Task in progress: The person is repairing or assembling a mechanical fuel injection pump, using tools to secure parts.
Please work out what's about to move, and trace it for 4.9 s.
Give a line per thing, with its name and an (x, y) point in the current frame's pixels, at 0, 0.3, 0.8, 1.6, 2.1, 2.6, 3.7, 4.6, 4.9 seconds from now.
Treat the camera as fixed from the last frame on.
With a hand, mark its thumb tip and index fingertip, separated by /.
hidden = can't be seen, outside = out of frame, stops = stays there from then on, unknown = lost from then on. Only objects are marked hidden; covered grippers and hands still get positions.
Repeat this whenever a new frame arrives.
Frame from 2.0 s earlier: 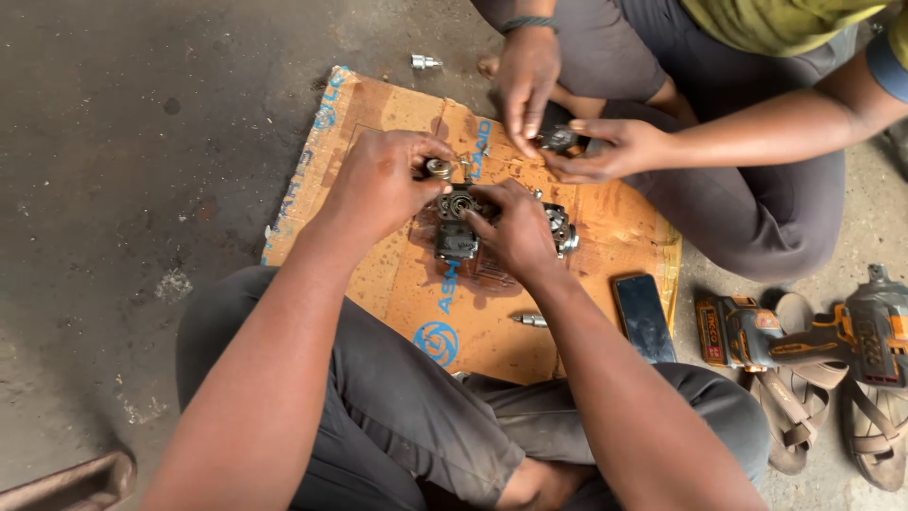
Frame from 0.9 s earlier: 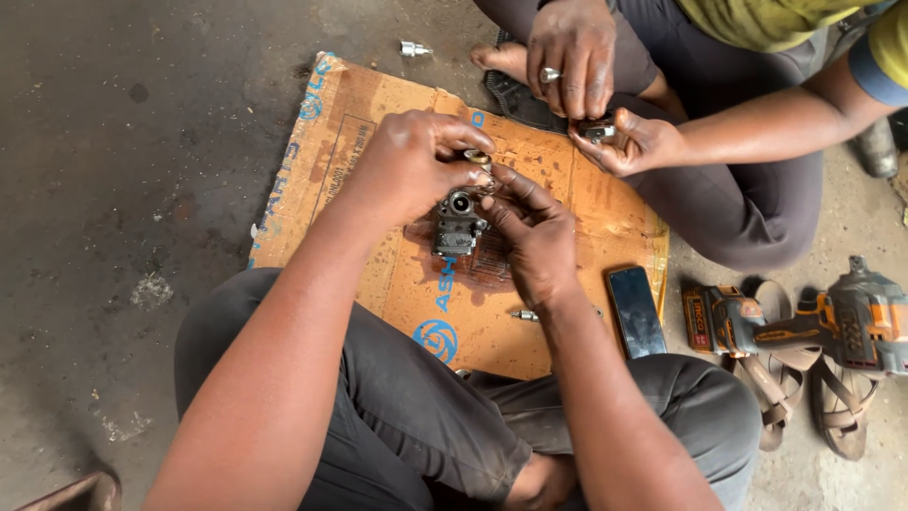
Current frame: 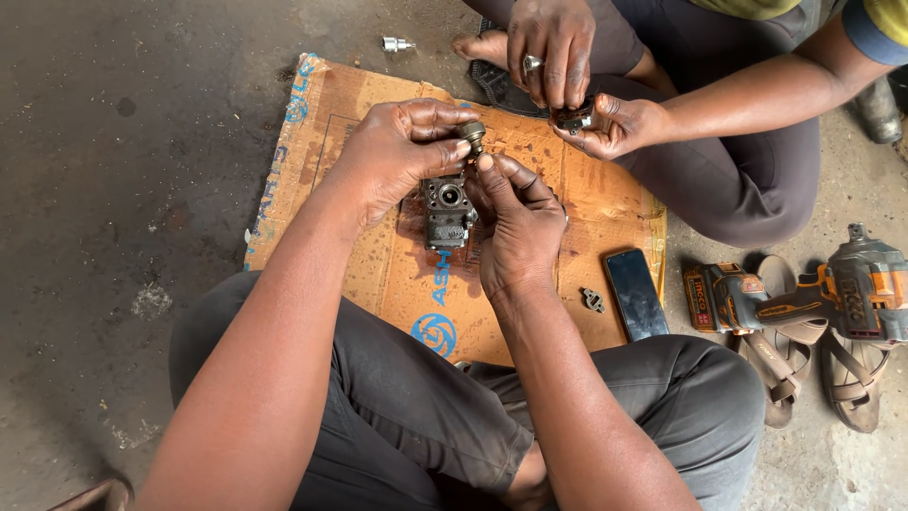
cylindrical metal plunger barrel: (471, 136) (467, 135) (449, 123) (444, 109) (448, 108) (448, 107) (530, 200) (538, 211) (543, 215)
left hand: (465, 151)/(478, 116) (469, 151)/(474, 118) (447, 134)/(452, 107) (449, 127)/(447, 92) (451, 126)/(448, 89) (452, 124)/(448, 89) (523, 220)/(538, 185) (533, 220)/(531, 198) (543, 227)/(538, 203)
right hand: (489, 167)/(496, 164) (490, 162)/(493, 159) (494, 156)/(490, 155) (449, 206)/(461, 208) (451, 209)/(458, 204) (457, 221)/(464, 203) (592, 244)/(575, 245) (566, 272)/(573, 246) (565, 263)/(575, 239)

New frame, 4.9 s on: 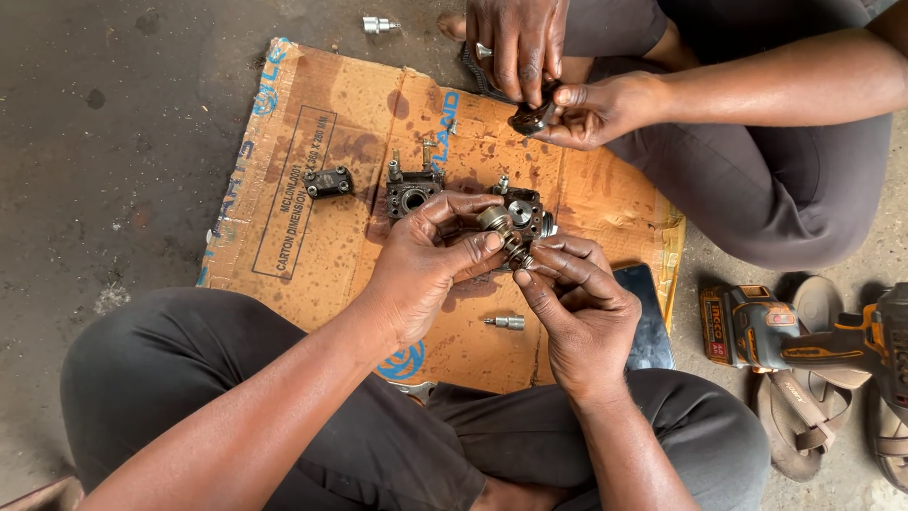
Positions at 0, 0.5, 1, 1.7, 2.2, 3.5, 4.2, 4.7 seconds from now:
cylindrical metal plunger barrel: (498, 223) (500, 222) (507, 222) (509, 233) (513, 238) (528, 272) stops
small coil spring: (521, 258) (522, 253) (529, 254) (529, 251) (507, 267) (515, 299) stops
left hand: (494, 238)/(497, 206) (501, 241)/(499, 204) (508, 241)/(509, 208) (496, 235)/(496, 217) (501, 227)/(510, 211) (508, 256)/(550, 258) stops
right hand: (521, 282)/(534, 254) (527, 280)/(543, 260) (530, 277)/(547, 264) (533, 274)/(548, 255) (513, 284)/(545, 235) (494, 305)/(543, 257) (492, 308)/(538, 261) (497, 305)/(548, 257)

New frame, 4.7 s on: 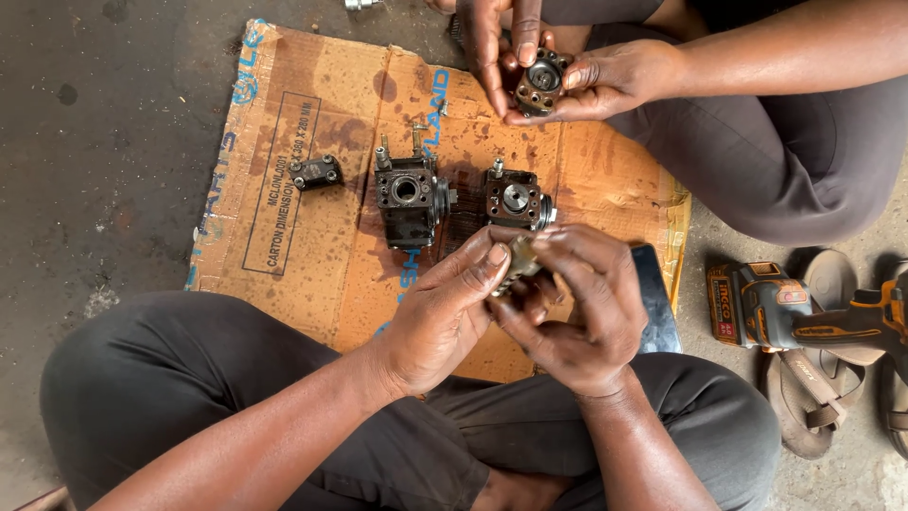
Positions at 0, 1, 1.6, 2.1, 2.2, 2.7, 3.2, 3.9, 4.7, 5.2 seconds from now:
cylindrical metal plunger barrel: (519, 260) (531, 269) (537, 277) (542, 289) (544, 289) (542, 287) (539, 278) (531, 272) (521, 268) (390, 181)
small round valve disc: hidden (544, 263) (574, 258) (585, 265) (587, 264) (585, 263) (560, 270) (544, 271) hidden hidden
left hand: (495, 247)/(544, 242) (528, 279)/(534, 253) (526, 281)/(536, 258) (521, 293)/(544, 262) (523, 293)/(545, 262) (524, 289)/(544, 264) (523, 286)/(539, 256) (516, 284)/(530, 253) (516, 262)/(530, 250) (381, 166)/(389, 158)
right hand: (488, 299)/(539, 248) (550, 290)/(559, 245) (589, 271)/(591, 238) (611, 271)/(587, 242) (614, 269)/(589, 243) (613, 271)/(590, 241) (574, 292)/(590, 254) (545, 297)/(571, 267) (534, 298)/(545, 269) (568, 220)/(578, 202)

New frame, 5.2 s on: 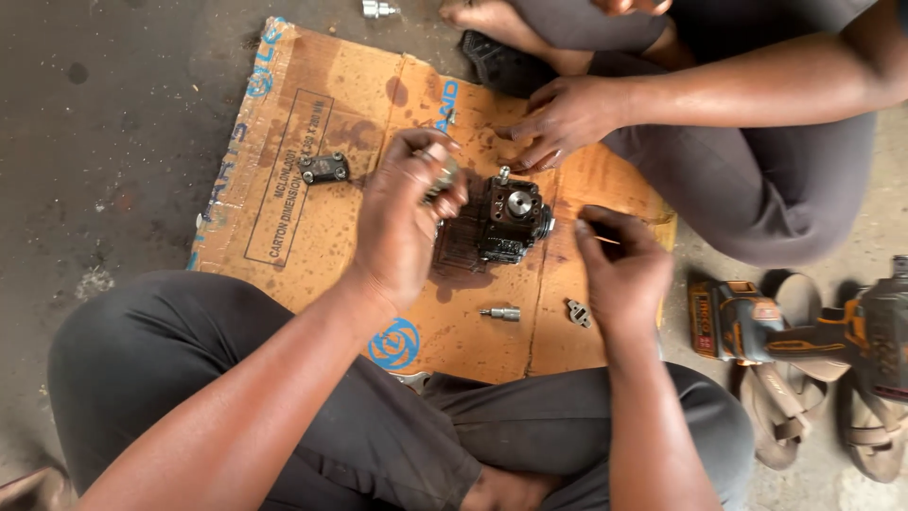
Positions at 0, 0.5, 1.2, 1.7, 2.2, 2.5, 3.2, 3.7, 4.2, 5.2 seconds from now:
cylindrical metal plunger barrel: (440, 172) (393, 146) (400, 154) (423, 166) (468, 194) (464, 209) (463, 219) (465, 192) (455, 175) (457, 171)
small coil spring: hidden (386, 169) (393, 177) (417, 186) hidden hidden hidden hidden hidden hidden
silver-topped plunger with spring: (519, 203) (523, 211) (518, 214) (518, 220) (516, 219) (522, 225) (526, 227) (517, 218) (525, 211) (527, 217)
left hand: (435, 158)/(441, 153) (380, 127)/(393, 123) (387, 135)/(399, 128) (411, 155)/(421, 142) (459, 183)/(472, 181) (454, 197)/(466, 194) (454, 201)/(466, 208) (454, 185)/(467, 177) (446, 162)/(460, 157) (447, 158)/(462, 152)
right hand: (580, 224)/(589, 210) (516, 233)/(527, 194) (514, 229)/(524, 201) (516, 234)/(530, 200) (521, 238)/(532, 193) (522, 241)/(537, 186) (524, 241)/(540, 189) (532, 232)/(550, 193) (524, 225)/(528, 189) (524, 226)/(529, 205)

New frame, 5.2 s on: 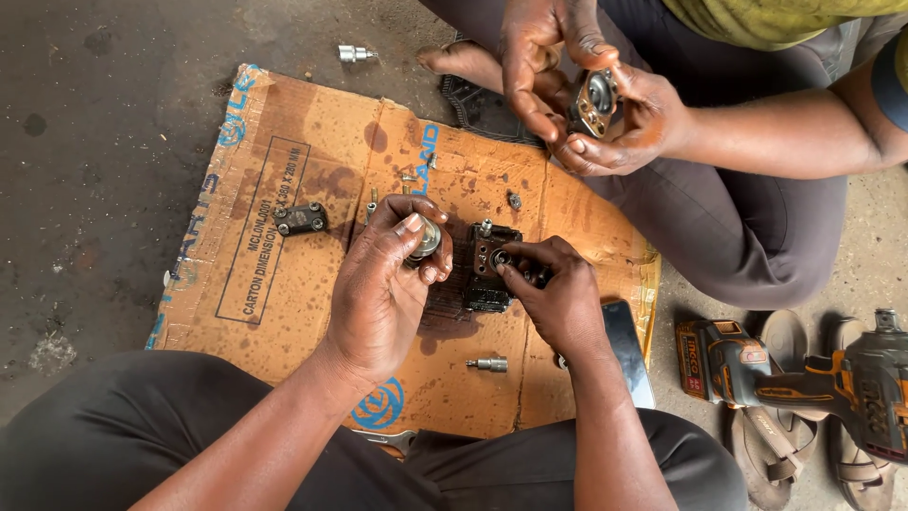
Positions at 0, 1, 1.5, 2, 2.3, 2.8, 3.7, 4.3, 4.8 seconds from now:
cylindrical metal plunger barrel: (421, 238) (470, 270) (472, 272) (471, 269) (471, 274) (451, 264) (272, 156) (224, 137) (230, 135)
small coil spring: hidden hidden hidden hidden hidden hidden (269, 189) (227, 173) (233, 168)
silver-topped plunger with spring: (505, 260) (514, 263) (521, 268) (534, 266) (555, 268) (557, 288) (466, 184) (428, 249) (434, 247)
left hand: (410, 226)/(428, 217) (464, 259)/(478, 256) (469, 257)/(484, 259) (460, 254)/(482, 251) (462, 260)/(484, 259) (440, 247)/(461, 244) (242, 142)/(265, 127) (191, 117)/(232, 112) (195, 117)/(239, 105)
right hand: (501, 274)/(506, 250) (504, 266)/(511, 250) (508, 264)/(519, 257) (520, 256)/(530, 251) (526, 254)/(535, 253) (552, 246)/(553, 265) (433, 174)/(445, 174) (402, 246)/(411, 234) (412, 248)/(417, 234)

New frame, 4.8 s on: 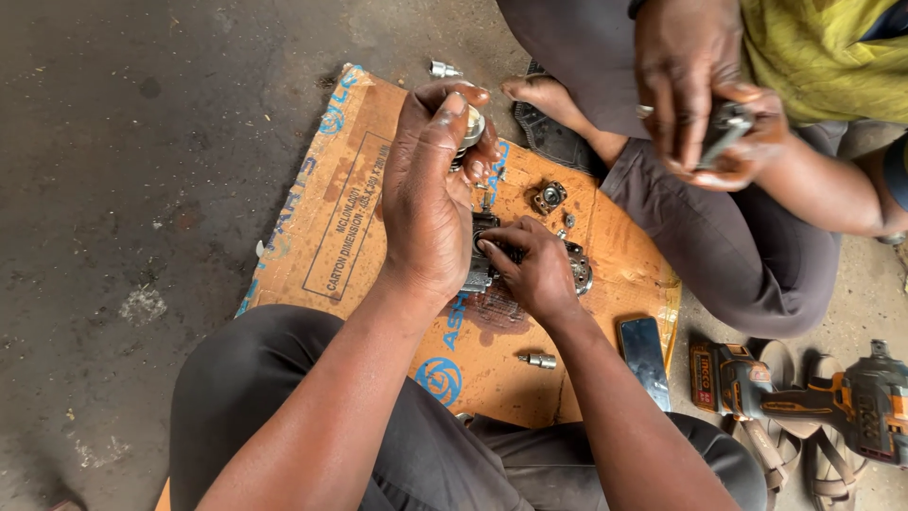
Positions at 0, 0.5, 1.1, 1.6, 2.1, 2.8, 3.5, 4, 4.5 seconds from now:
cylindrical metal plunger barrel: (467, 128) (480, 134) (483, 138) (479, 137) (479, 133) (473, 128) (479, 128) (468, 121) (461, 117)
silver-topped plunger with spring: (504, 250) (504, 297) (503, 346) (532, 270) (499, 241) (500, 238) (503, 238) stops
left hand: (451, 109)/(477, 105) (464, 115)/(485, 122) (467, 118)/(488, 116) (461, 120)/(483, 115) (461, 116)/(486, 123) (455, 114)/(481, 116) (460, 112)/(492, 119) (448, 108)/(484, 112) (441, 106)/(477, 106)
right hand: (485, 248)/(487, 237) (493, 339)/(485, 348) (513, 344)/(498, 330) (509, 275)/(512, 258) (491, 260)/(483, 228) (499, 251)/(485, 224) (488, 253)/(482, 229) (499, 257)/(482, 223) (494, 249)/(489, 225)

